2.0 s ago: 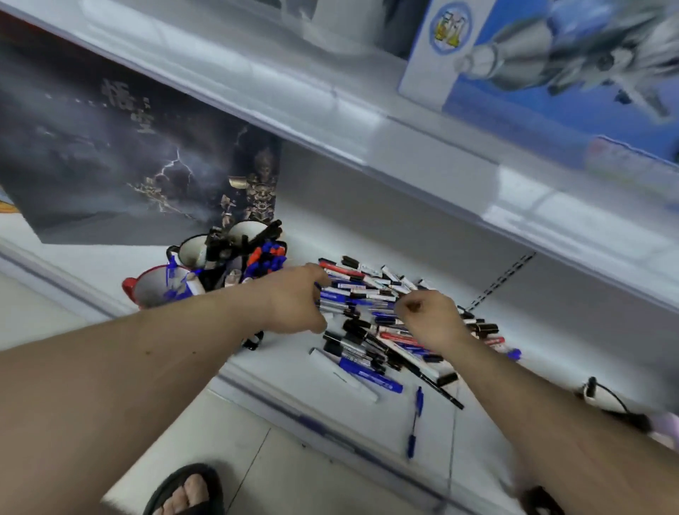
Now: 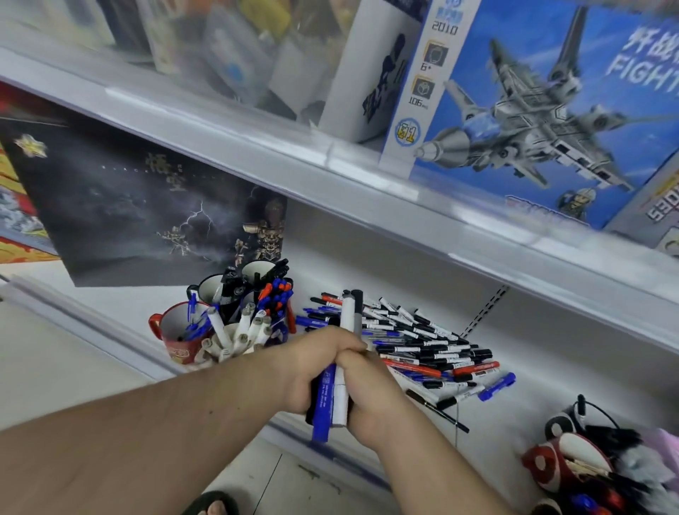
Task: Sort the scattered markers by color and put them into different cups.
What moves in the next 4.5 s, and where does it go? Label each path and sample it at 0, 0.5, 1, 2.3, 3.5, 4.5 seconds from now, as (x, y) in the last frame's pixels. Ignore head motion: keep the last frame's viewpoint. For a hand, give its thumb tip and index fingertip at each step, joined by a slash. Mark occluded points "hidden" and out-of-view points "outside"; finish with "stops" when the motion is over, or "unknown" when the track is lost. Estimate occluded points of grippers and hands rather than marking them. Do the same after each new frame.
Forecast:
thick blue marker: hidden hidden (354, 356) (347, 381) (179, 335) (187, 354)
white marker: hidden (369, 357) (364, 322) (397, 395) hidden hidden
pair of silver markers with black caps: hidden (381, 312) (370, 294) (393, 340) (225, 298) (249, 339)
thick black marker: hidden hidden hidden hidden (207, 279) (226, 296)

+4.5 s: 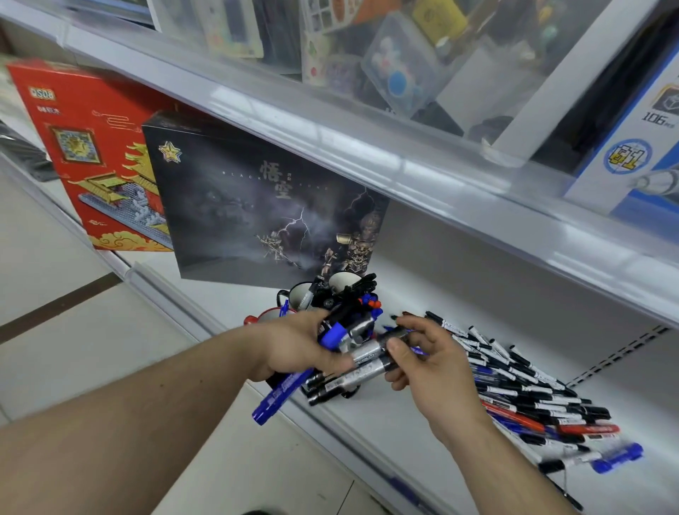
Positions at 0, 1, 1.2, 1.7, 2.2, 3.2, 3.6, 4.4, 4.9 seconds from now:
thick blue marker: (300, 375) (256, 333) (257, 330) (266, 334) (280, 342) (261, 333) (274, 342) (453, 434) outside
pair of silver markers with black caps: (359, 366) (340, 277) (320, 277) hidden hidden hidden hidden hidden hidden
silver marker with dark cap: (355, 329) (281, 292) (279, 290) (295, 294) (319, 301) (310, 291) hidden hidden hidden
thick black marker: (337, 316) (271, 288) (270, 285) (284, 289) (307, 291) (269, 288) (293, 296) (463, 459) outside
left hand: (354, 373)/(347, 346) (286, 319)/(284, 301) (289, 315)/(282, 294) (293, 320)/(301, 296) (312, 328)/(325, 304) (283, 305)/(286, 282) (303, 318)/(313, 296) (523, 439)/(542, 447) outside
right hand: (390, 342)/(392, 321) (361, 259)/(366, 245) (335, 255)/(344, 248) (309, 295)/(308, 292) (347, 241)/(329, 252) (317, 270)/(315, 260) (321, 295)/(320, 292) (508, 403)/(504, 382) outside

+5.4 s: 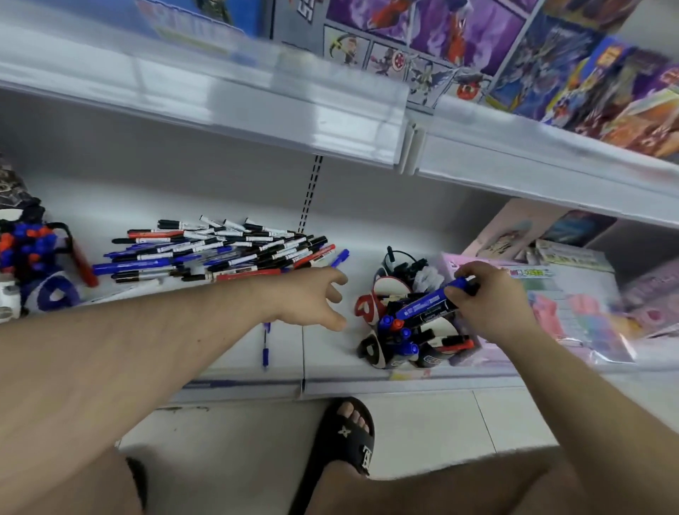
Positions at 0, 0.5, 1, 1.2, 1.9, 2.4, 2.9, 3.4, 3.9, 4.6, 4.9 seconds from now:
thick blue marker: (430, 302) (430, 308) (411, 318) hidden hidden hidden hidden hidden hidden hidden hidden
blue ballpoint pen: (265, 345) (265, 345) (265, 345) (265, 345) (265, 345) (261, 320) (175, 280) (182, 267) (172, 272) (176, 274) (177, 275)
red marker: (246, 275) (246, 275) (246, 275) (246, 275) (246, 275) (246, 275) (246, 275) (246, 275) (246, 275) (242, 283) (232, 298)
blue marker: (337, 260) (337, 260) (337, 260) (337, 260) (337, 260) (337, 260) (337, 260) (332, 257) (314, 245) (353, 279) (353, 279)
left hand: (346, 321)/(346, 276) (356, 323)/(357, 285) (344, 334)/(349, 296) (340, 337)/(345, 300) (262, 298)/(266, 266) (225, 298)/(225, 272) (192, 246)/(198, 253) (205, 238)/(206, 245) (196, 245)/(198, 253) (201, 253)/(202, 258) (203, 251)/(202, 258)
right hand: (450, 284)/(455, 275) (450, 305)/(451, 297) (408, 314)/(418, 304) (389, 324)/(409, 305) (275, 339)/(276, 334) (263, 339)/(265, 338) (206, 282)/(203, 291) (313, 264)/(330, 259) (293, 257)/(312, 257) (299, 291)/(281, 254) (283, 301)/(279, 280)

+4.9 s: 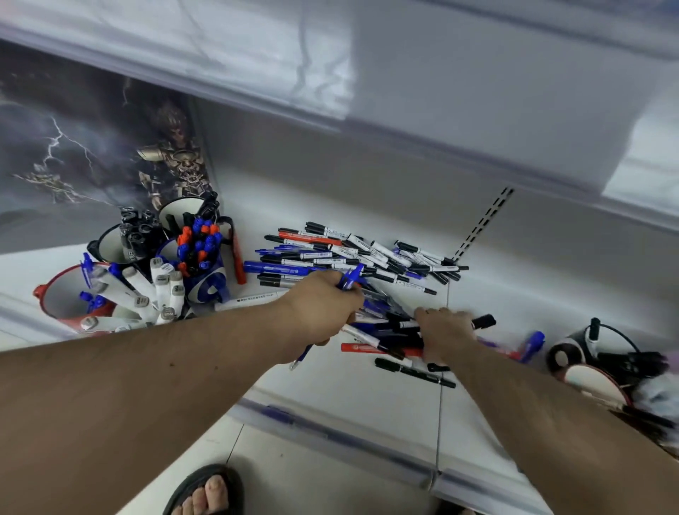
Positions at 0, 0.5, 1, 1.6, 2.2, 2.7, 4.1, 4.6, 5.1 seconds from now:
blue ballpoint pen: (327, 315) (318, 314) (325, 319) (339, 322) (363, 293) (385, 267) (394, 280) (312, 280) (265, 285)
bunch of black-and-white markers: (387, 331) (392, 332) (470, 313) (434, 324) (425, 334) (401, 322) (394, 369) (323, 367) (299, 356)
thick black marker: hidden hidden (445, 359) (402, 350) (359, 369) (349, 348) (341, 426) (277, 424) (245, 435)
black-and-white marker: hidden hidden hidden hidden hidden hidden (449, 386) (385, 408) (383, 399)
red marker: (377, 349) (364, 412) stops
thin black marker: (415, 373) (407, 400) stops
left hand: (360, 292)/(358, 301) (353, 291)/(347, 300) (356, 310)/(353, 307) (395, 302)/(377, 315) (402, 376)/(390, 372) (418, 312)/(390, 323) (421, 408)/(442, 394) (354, 396)/(372, 372) (327, 401)/(329, 404)
right hand: (421, 348)/(420, 319) (411, 362)/(417, 344) (454, 295)/(462, 294) (438, 301)/(443, 307) (435, 296)/(439, 310) (390, 305)/(375, 313) (469, 297)/(432, 302) (372, 321)/(352, 341) (379, 330)/(362, 349)

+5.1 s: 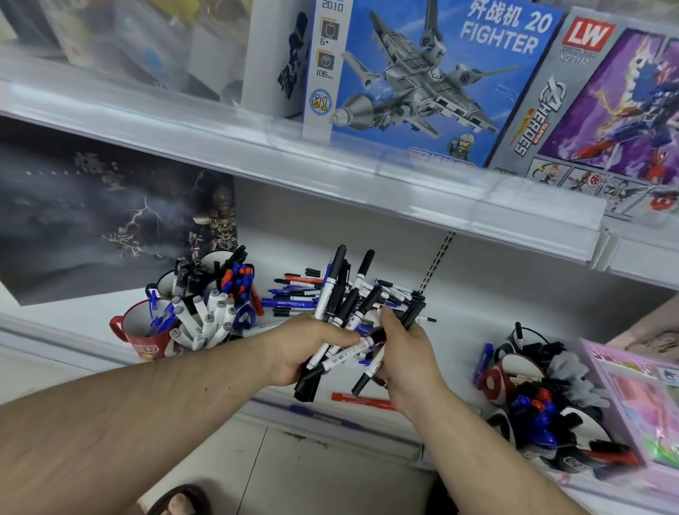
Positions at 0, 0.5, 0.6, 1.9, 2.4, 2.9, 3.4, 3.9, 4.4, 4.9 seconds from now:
blue ballpoint pen: (325, 281) (422, 284) (440, 284) (461, 292) (467, 292) (491, 290) (498, 304) (511, 309) (486, 301) (471, 303)
bunch of black-and-white markers: (339, 324) (430, 323) (446, 327) (463, 325) (470, 326) (490, 325) (485, 338) (498, 348) (479, 334) (466, 335)
thick black marker: (315, 366) (403, 364) (418, 365) (445, 353) (450, 354) (465, 352) (459, 363) (473, 373) (462, 366) (447, 364)
black-and-white marker: (387, 346) (507, 336) (529, 339) (554, 331) hidden hidden hidden hidden hidden hidden
black-and-white marker: hidden hidden hidden hidden hidden (518, 299) (513, 343) (526, 354) (599, 341) (539, 333)
left hand: (360, 342)/(360, 345) (450, 349)/(446, 353) (466, 348)/(461, 349) (482, 342)/(473, 344) (487, 345)/(479, 346) (506, 359)/(492, 352) (498, 372)/(500, 358) (523, 373)/(522, 360) (503, 358)/(501, 348) (484, 359)/(481, 349)
right hand: (382, 307)/(373, 321) (514, 301)/(538, 305) (539, 296)/(553, 301) (553, 324)/(567, 319) (544, 330)/(546, 328) (545, 286)/(535, 289) (529, 310)/(519, 308) (549, 333)/(546, 332) (637, 340)/(628, 340) (553, 333)/(549, 334)

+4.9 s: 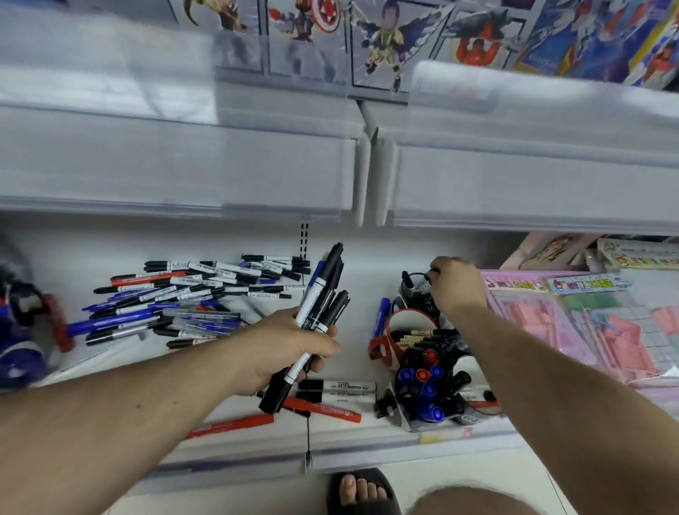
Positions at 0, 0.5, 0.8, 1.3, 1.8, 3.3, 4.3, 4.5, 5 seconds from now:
blue ballpoint pen: (314, 278) (314, 271) (313, 272) (323, 267) (325, 280) (314, 287) (335, 303) (325, 295) (312, 287)
bunch of black-and-white markers: (313, 324) (311, 321) (310, 318) (319, 315) (328, 324) (322, 297) (342, 311) (425, 270) hidden
thick black marker: (289, 375) (284, 373) (282, 374) (290, 375) (295, 382) (296, 350) (302, 365) (299, 355) (295, 343)
left hand: (337, 352)/(337, 337) (337, 350)/(335, 335) (336, 350)/(336, 332) (343, 353)/(353, 331) (372, 341)/(362, 335) (342, 327)/(326, 332) (353, 347)/(339, 348) (346, 327)/(327, 338) (333, 291)/(328, 324)
right hand: (441, 276)/(437, 278) (405, 277)/(428, 265) (403, 284)/(427, 268) (358, 239)/(342, 249) (354, 298)/(352, 284) (449, 279)/(433, 274) (369, 282)/(365, 274) (470, 259)/(465, 245) (439, 263)/(430, 258)

